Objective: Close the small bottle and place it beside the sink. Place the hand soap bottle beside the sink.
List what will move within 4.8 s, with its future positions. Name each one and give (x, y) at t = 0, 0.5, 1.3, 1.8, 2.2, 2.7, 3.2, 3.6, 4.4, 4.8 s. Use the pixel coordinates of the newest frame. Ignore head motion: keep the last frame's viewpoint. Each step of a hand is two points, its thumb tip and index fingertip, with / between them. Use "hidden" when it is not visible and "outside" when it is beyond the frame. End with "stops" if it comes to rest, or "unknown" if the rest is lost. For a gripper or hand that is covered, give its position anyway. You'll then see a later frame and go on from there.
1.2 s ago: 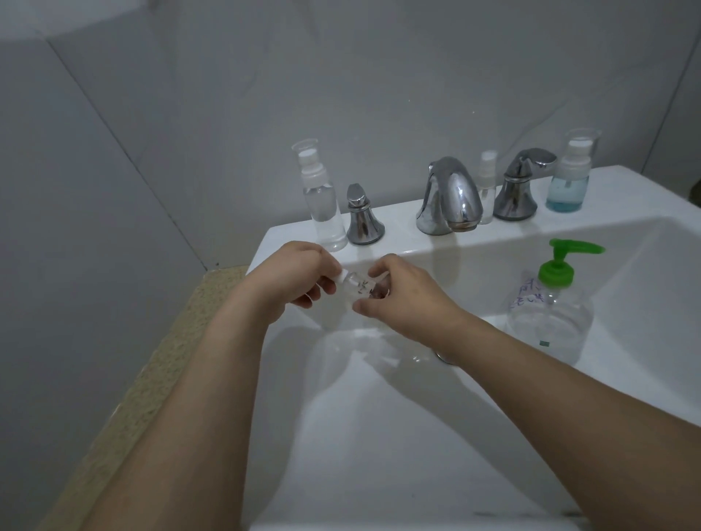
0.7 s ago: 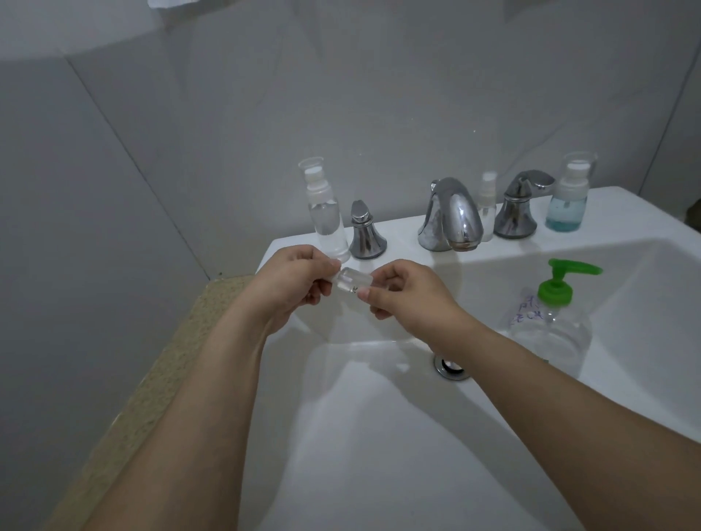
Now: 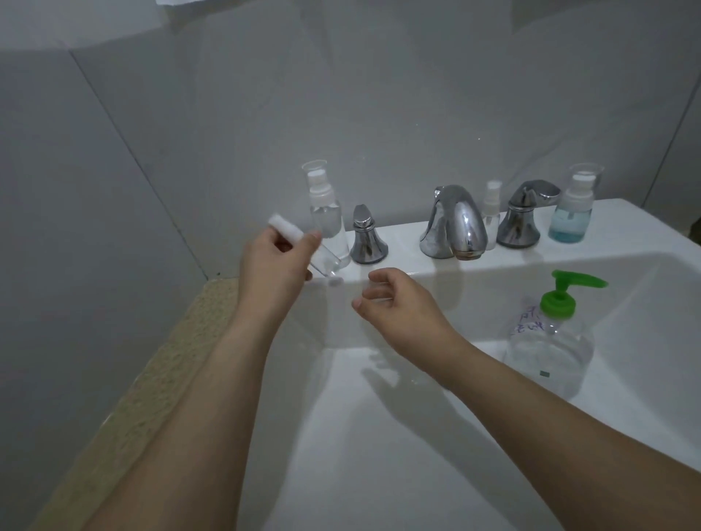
hand soap bottle with green pump: (551, 343) (551, 343) (551, 343) (551, 343) (551, 343) (574, 349) outside (672, 194) (670, 170) (670, 170)
left hand: (316, 232)/(307, 244) (318, 257)/(314, 257) (310, 269)/(264, 259) (374, 300)/(326, 260) (559, 361)/(500, 301) (590, 371)/(529, 315) outside/(685, 153) (692, 229)/(635, 209) (652, 231)/(624, 222) (556, 159)/(544, 139)
right hand: (353, 295)/(366, 273) (354, 303)/(368, 274) (371, 330)/(380, 299) (456, 338)/(462, 305) (631, 367)/(627, 347) (617, 361)/(602, 357) outside outside/(685, 188) outside (683, 155)/(656, 109)

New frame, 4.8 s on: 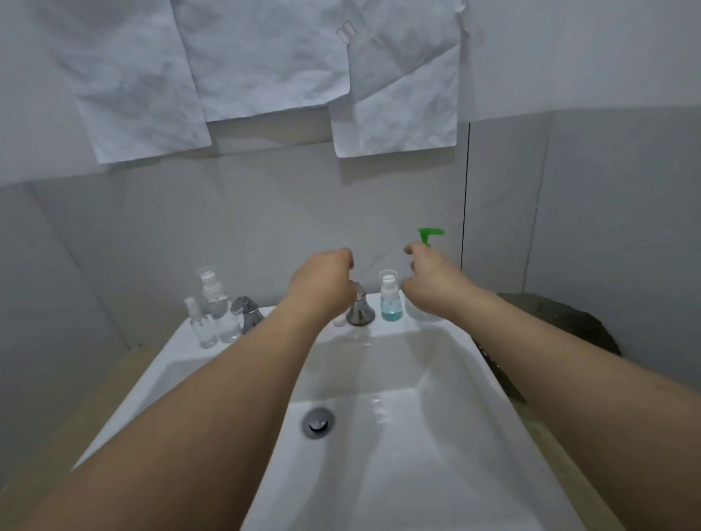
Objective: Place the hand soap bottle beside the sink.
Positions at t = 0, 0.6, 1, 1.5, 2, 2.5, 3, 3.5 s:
slim clear spray bottle: (340, 317) (336, 311) (331, 285) (452, 275) (515, 322) (511, 335) (516, 334) (525, 327)
small pump bottle of blue liquid: (391, 298) (389, 303) (400, 281) (536, 282) (567, 328) (553, 339) (557, 337) (573, 334)
left hand: (345, 277)/(347, 262) (322, 288)/(335, 283) (317, 253)/(328, 252) (440, 234)/(440, 239) (508, 293)/(512, 290) (501, 313)/(507, 309) (504, 309)/(510, 296) (494, 267)/(491, 254)
right hand: (410, 278)/(406, 247) (387, 285)/(386, 278) (401, 255)/(402, 254) (526, 257)/(534, 242) (564, 305)/(560, 294) (554, 315)/(547, 307) (557, 319)/(550, 312) (551, 278)/(543, 265)

